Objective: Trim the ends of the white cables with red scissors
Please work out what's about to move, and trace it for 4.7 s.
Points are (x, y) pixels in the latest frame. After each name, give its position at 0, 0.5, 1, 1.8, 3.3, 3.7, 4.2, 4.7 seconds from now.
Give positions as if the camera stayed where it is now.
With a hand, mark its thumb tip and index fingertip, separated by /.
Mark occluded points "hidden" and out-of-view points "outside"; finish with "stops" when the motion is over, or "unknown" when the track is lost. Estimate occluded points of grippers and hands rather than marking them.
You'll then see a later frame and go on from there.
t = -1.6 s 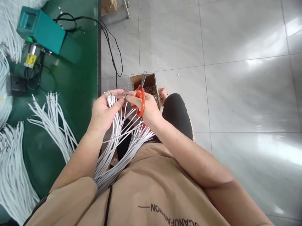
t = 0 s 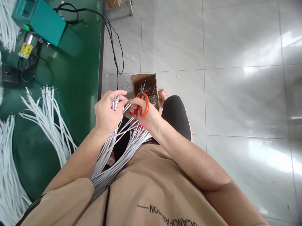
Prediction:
red-handled scissors: (143, 98) (140, 95) (140, 105) (141, 104) (140, 102) (140, 104) (143, 93) (145, 96)
bundle of white cables: (109, 144) (111, 144) (112, 141) (113, 139) stops
left hand: (125, 101)/(127, 93) (129, 103)/(132, 98) (128, 102)/(126, 94) (129, 102)/(126, 92) (129, 100)/(125, 93) (129, 100)/(125, 93) (130, 102)/(125, 92) (129, 106)/(128, 94)
right hand: (129, 100)/(138, 105) (132, 100)/(137, 105) (141, 106)/(143, 108) (140, 104)/(145, 107) (143, 98)/(145, 105) (139, 105)/(144, 108) (125, 91)/(128, 98) (137, 95)/(138, 98)

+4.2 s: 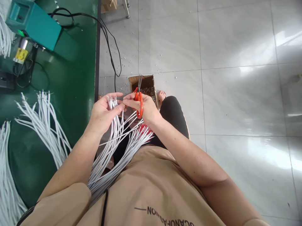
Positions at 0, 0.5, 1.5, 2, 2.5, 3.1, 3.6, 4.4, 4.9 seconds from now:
red-handled scissors: (139, 96) (141, 98) (137, 110) (135, 111) (135, 111) (141, 101) (147, 97) (139, 99) (141, 101)
left hand: (127, 105)/(121, 95) (126, 109)/(125, 97) (128, 108)/(119, 106) (127, 109)/(122, 106) (126, 109)/(120, 106) (129, 109)/(122, 105) (130, 110)/(125, 104) (127, 109)/(127, 105) (129, 109)/(124, 107)
right hand: (121, 95)/(125, 101) (134, 98)/(134, 101) (135, 111)/(140, 115) (134, 112)/(139, 115) (136, 111)/(139, 115) (129, 105)/(128, 105) (137, 97)/(136, 99) (129, 102)/(127, 104) (129, 104)/(128, 105)

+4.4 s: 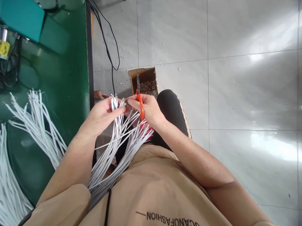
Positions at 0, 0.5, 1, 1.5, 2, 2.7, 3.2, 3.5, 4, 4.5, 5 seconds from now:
red-handled scissors: (139, 97) (141, 99) (137, 106) (136, 109) (141, 98) (144, 97) (143, 98) (142, 96) (137, 100) (135, 105) (132, 107)
left hand: (127, 108)/(126, 104) (128, 109)/(123, 106) (129, 108)/(124, 105) (128, 108)/(120, 107) (127, 108)/(124, 105) (130, 109)/(119, 107) (129, 108)/(119, 106) (126, 106)/(127, 104) (127, 108)/(119, 105) (125, 108)/(113, 106) (125, 108)/(113, 108)
right hand: (128, 101)/(126, 103) (128, 103)/(127, 104) (135, 108)/(140, 113) (136, 110)/(140, 113) (131, 102)/(129, 102) (129, 97)/(134, 106) (131, 99)/(131, 103) (133, 97)/(130, 98) (124, 101)/(126, 102) (132, 106)/(138, 112) (131, 108)/(136, 112)

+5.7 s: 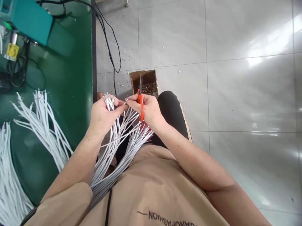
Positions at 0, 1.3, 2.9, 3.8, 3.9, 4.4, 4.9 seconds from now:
red-handled scissors: (141, 97) (134, 99) (139, 98) (140, 96) (142, 96) (142, 96) (134, 98)
left hand: (127, 107)/(119, 105) (126, 107)/(123, 105) (124, 106)/(113, 105) (126, 104)/(115, 106) (126, 104)/(116, 106) (124, 106)/(125, 99) (126, 106)/(121, 103)
right hand: (126, 101)/(126, 101) (122, 99)/(125, 102) (130, 100)/(130, 103) (126, 96)/(132, 106) (126, 94)/(132, 102) (131, 94)/(130, 96) (119, 101)/(121, 105)

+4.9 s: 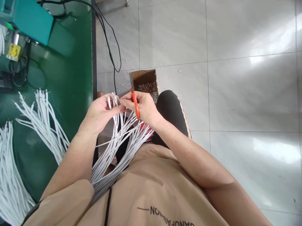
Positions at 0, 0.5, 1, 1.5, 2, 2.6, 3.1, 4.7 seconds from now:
red-handled scissors: (134, 97) (132, 104) (131, 104) (136, 103) (139, 96) (141, 95) (144, 93) (137, 100)
left hand: (126, 106)/(120, 102) (125, 104)/(113, 101) (126, 104)/(114, 102) (123, 104)/(116, 102) (126, 105)/(117, 103) (127, 106)/(115, 100) (126, 106)/(123, 99) (124, 101)/(113, 101)
right hand: (119, 100)/(121, 104) (131, 105)/(135, 108) (132, 106)/(136, 108) (134, 106)/(138, 109) (125, 101)/(125, 101) (125, 93)/(131, 103) (136, 91)/(134, 94) (129, 101)/(131, 105)

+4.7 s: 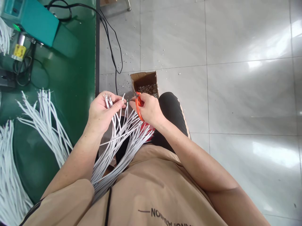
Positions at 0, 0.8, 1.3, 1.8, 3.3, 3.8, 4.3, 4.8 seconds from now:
red-handled scissors: (138, 101) (134, 104) (137, 102) (142, 95) (137, 101) (135, 104) (139, 100) (141, 95)
right hand: (130, 101)/(132, 105) (132, 106)/(138, 109) (132, 104)/(134, 107) (127, 99)/(128, 102) (131, 103)/(136, 107) (134, 106)/(139, 108) (134, 103)/(135, 106) (126, 99)/(128, 103)

